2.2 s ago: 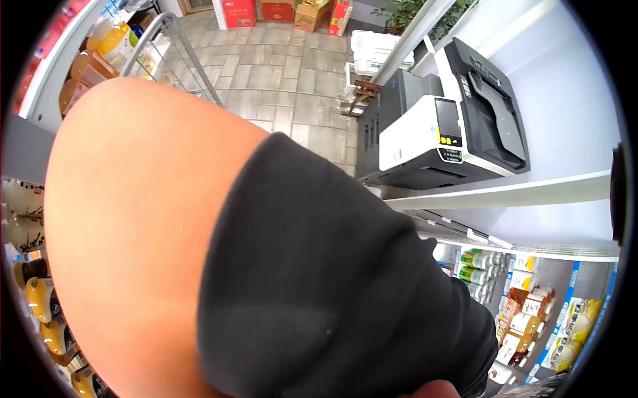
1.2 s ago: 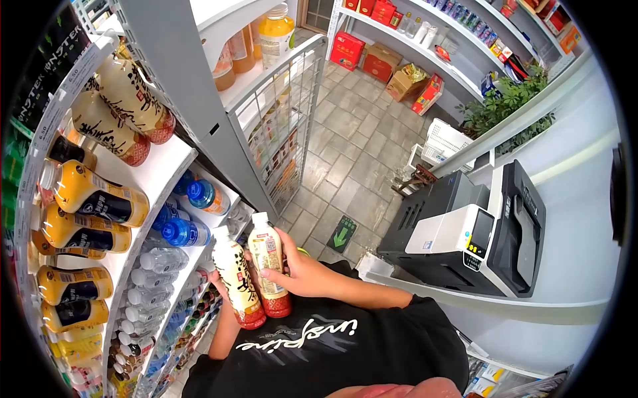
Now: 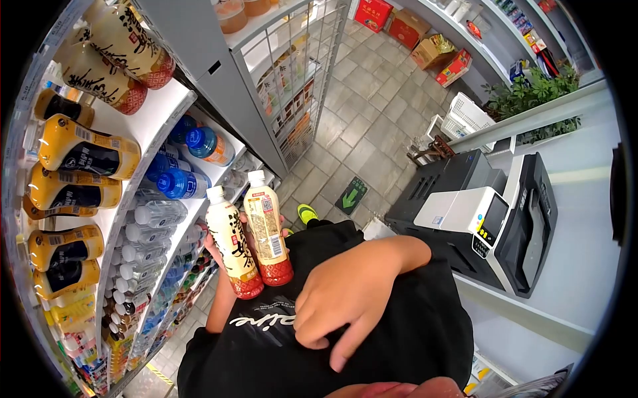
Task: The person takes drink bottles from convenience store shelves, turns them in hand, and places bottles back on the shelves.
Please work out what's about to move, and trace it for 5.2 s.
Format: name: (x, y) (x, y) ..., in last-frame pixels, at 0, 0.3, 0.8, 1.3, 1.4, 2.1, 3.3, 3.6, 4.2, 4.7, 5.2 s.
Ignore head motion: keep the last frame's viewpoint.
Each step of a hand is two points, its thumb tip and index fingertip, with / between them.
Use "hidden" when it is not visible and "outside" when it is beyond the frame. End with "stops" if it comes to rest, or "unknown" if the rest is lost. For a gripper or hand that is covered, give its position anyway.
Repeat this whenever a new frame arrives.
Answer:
cream milk tea bottle with red base: (233, 245) (232, 245) (231, 243) (235, 248) (238, 248) (234, 271) (192, 333) (178, 344) (169, 333) (182, 329) (182, 337)
cream milk tea bottle with red base: (267, 230) (266, 231) (266, 233) (267, 240) (269, 241) (260, 246) (205, 309) (186, 321) (175, 313) (182, 311) (181, 320)
cream milk tea bottle with red base: (135, 45) (135, 45) (135, 45) (135, 45) (135, 45) (135, 45) (135, 45) (137, 30) (190, 70) (239, 197) (235, 225)
left hand: (205, 229)/(247, 218) (205, 229)/(249, 217) (209, 218)/(249, 209) (212, 232)/(251, 223) (213, 235)/(252, 229) (213, 263)/(244, 241) (166, 337)/(183, 283) (161, 347)/(171, 320) (148, 329)/(160, 304) (162, 327)/(158, 303) (164, 337)/(154, 313)
right hand: (342, 362)/(334, 337) (343, 371)/(342, 342) (321, 312)/(321, 294) (273, 306)/(299, 307) (293, 305)/(315, 301) (366, 332)/(361, 311) (67, 104)/(74, 37) (83, 68)/(114, 9) (126, 116)/(170, 65) (186, 210)/(185, 219) (194, 244)/(193, 253)

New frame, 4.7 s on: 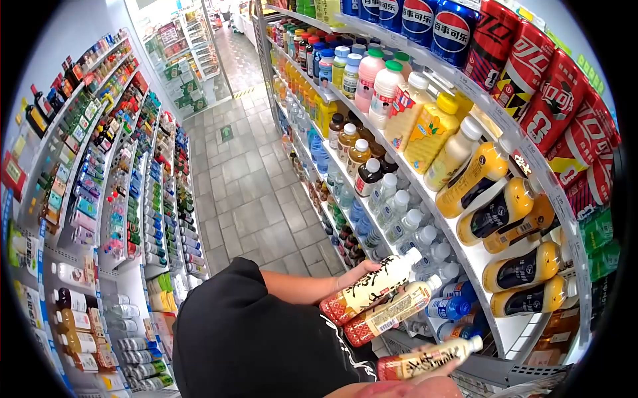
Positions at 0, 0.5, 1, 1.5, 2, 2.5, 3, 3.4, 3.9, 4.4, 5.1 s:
cream milk tea bottle with red base: (369, 289) (364, 288) (376, 287) (385, 291) (382, 292) (380, 295) (383, 296) (392, 301) (386, 295) (391, 301) (391, 309)
cream milk tea bottle with red base: (392, 309) (388, 310) (397, 307) (404, 312) (402, 314) (398, 318) (398, 320) (406, 323) (399, 314) (401, 316) (403, 325)
cream milk tea bottle with red base: (429, 360) (406, 343) (399, 335) (401, 340) (401, 341) (396, 346) (394, 342) (392, 340) (394, 341) (386, 345) (430, 354)
left hand: (379, 268)/(404, 283) (371, 266)/(400, 275) (378, 263)/(400, 282) (385, 268)/(407, 287) (385, 270)/(404, 291) (382, 273)/(401, 291) (386, 274)/(401, 300) (391, 270)/(415, 297) (393, 268)/(412, 301) (397, 272)/(415, 301) (395, 282)/(415, 308)
right hand: (459, 358)/(449, 342) (428, 338)/(418, 324) (425, 327)/(415, 316) (428, 333)/(420, 322) (423, 332)/(421, 323) (417, 337)/(417, 328) (415, 338)/(419, 331) (416, 337)/(420, 329) (407, 346)/(424, 336) (392, 364)/(427, 347) (428, 361)/(466, 354)

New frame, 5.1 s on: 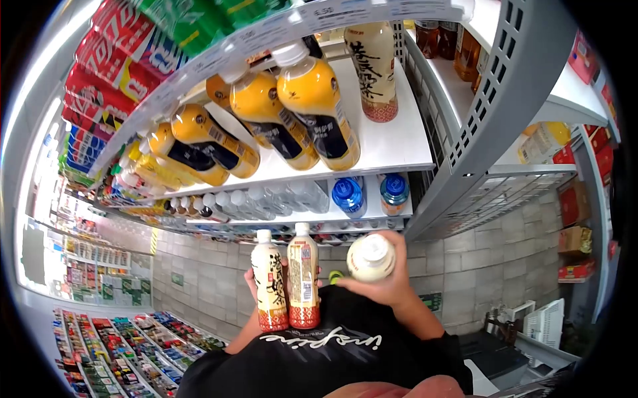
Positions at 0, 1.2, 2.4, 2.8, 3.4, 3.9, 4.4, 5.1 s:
cream milk tea bottle with red base: (269, 282) (241, 278) (243, 274) (240, 270) (246, 267) (253, 265) (255, 260) (260, 274)
cream milk tea bottle with red base: (303, 277) (272, 278) (273, 275) (271, 271) (279, 266) (286, 263) (286, 256) (292, 276)
cream milk tea bottle with red base: (371, 260) (398, 105) (413, 69) (412, 71) (411, 67) (405, 62) hidden hidden
left hand: (246, 265)/(290, 257) (225, 260)/(259, 263) (227, 256)/(261, 259) (224, 254)/(258, 256) (230, 250)/(267, 248) (234, 247)/(276, 246) (233, 244)/(267, 232) (249, 270)/(279, 270)
right hand: (339, 285)/(373, 235) (361, 100)/(436, 74) (394, 106)/(428, 84) (400, 113)/(427, 106) (403, 112)/(420, 93) (371, 109)/(387, 103) (288, 282)/(298, 257) (282, 283)/(293, 276)

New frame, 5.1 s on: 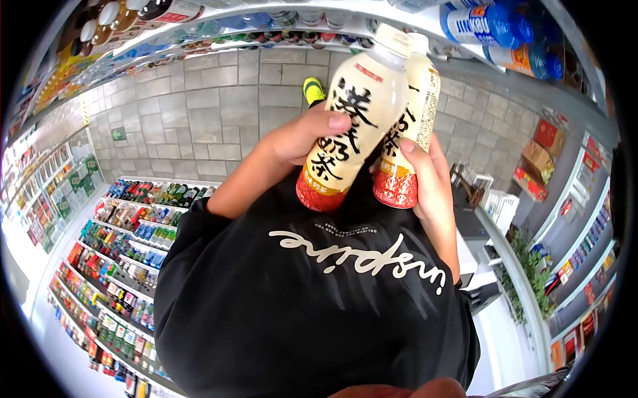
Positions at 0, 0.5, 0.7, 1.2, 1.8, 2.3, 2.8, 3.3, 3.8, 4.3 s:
cream milk tea bottle with red base: (354, 121) (356, 136) (381, 161) (464, 195) (479, 191) (481, 198) (495, 212) (510, 206) (514, 198) (497, 197)
cream milk tea bottle with red base: (411, 124) (430, 152) (450, 170) (491, 193) (498, 192) (503, 190) (520, 206) (538, 197) (529, 203) (518, 190)
left hand: (342, 117)/(384, 109) (356, 138)/(399, 117) (381, 169)/(415, 127) (470, 204)/(470, 171) (486, 179)/(488, 174) (484, 180)/(498, 163) (491, 206)/(514, 184) (509, 213)/(526, 186) (504, 199)/(524, 183) (492, 190)/(511, 154)
right hand: (402, 142)/(396, 120) (437, 170)/(430, 142) (433, 204)/(450, 146) (485, 210)/(487, 178) (507, 195)/(496, 174) (506, 187)/(500, 182) (543, 327)/(542, 325) (533, 333)/(539, 322) (547, 297)/(549, 289) (556, 182)/(563, 162)

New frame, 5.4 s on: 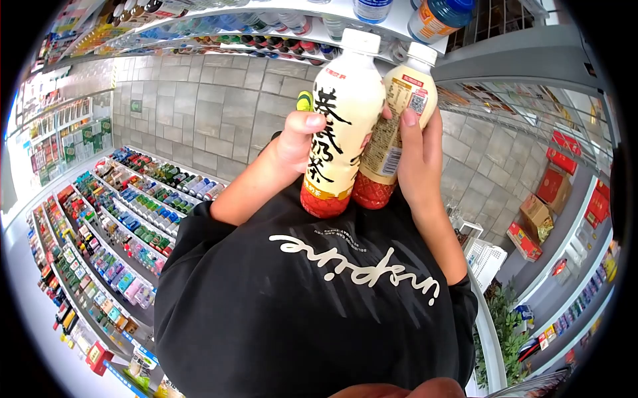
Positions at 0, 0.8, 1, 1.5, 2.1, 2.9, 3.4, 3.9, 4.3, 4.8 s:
cream milk tea bottle with red base: (341, 127) (339, 149) (340, 148) (356, 153) (257, 85) (213, 76) (222, 78) (231, 87) (247, 96) (285, 120)
cream milk tea bottle with red base: (396, 127) (402, 143) (402, 143) (426, 154) hidden hidden hidden hidden hidden hidden
left hand: (317, 117)/(379, 91) (317, 159)/(383, 128) (319, 156)/(383, 126) (341, 158)/(405, 141) (225, 63)/(315, 50) (184, 65)/(246, 38) (192, 62)/(254, 37) (198, 63)/(267, 45) (213, 66)/(281, 55) (253, 85)/(328, 81)
right hand: (403, 110)/(405, 92) (405, 142)/(415, 114) (401, 140)/(414, 111) (424, 161)/(423, 114) unknown

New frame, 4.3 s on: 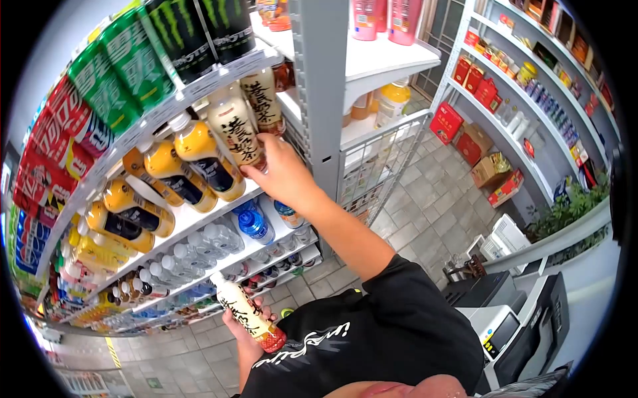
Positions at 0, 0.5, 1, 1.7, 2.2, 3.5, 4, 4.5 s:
cream milk tea bottle with red base: (247, 313) (267, 311) (268, 297) (346, 268) (349, 256) (342, 251) (300, 273) (298, 277)
cream milk tea bottle with red base: (236, 129) (232, 129) (250, 160) stops
left hand: (225, 308)/(247, 291) (246, 306)/(269, 288) (267, 303)/(267, 274) (337, 304)/(332, 270) (353, 306)/(345, 275) (249, 361)/(260, 362) (294, 288)/(279, 251) (294, 292)/(278, 256)
right hand: (247, 168)/(262, 138) (254, 169)/(269, 141) (301, 308)/(299, 289) (346, 289)/(345, 266) (349, 272)/(352, 259) (326, 270)/(336, 253) (298, 294)/(301, 262) (298, 296)/(300, 263)

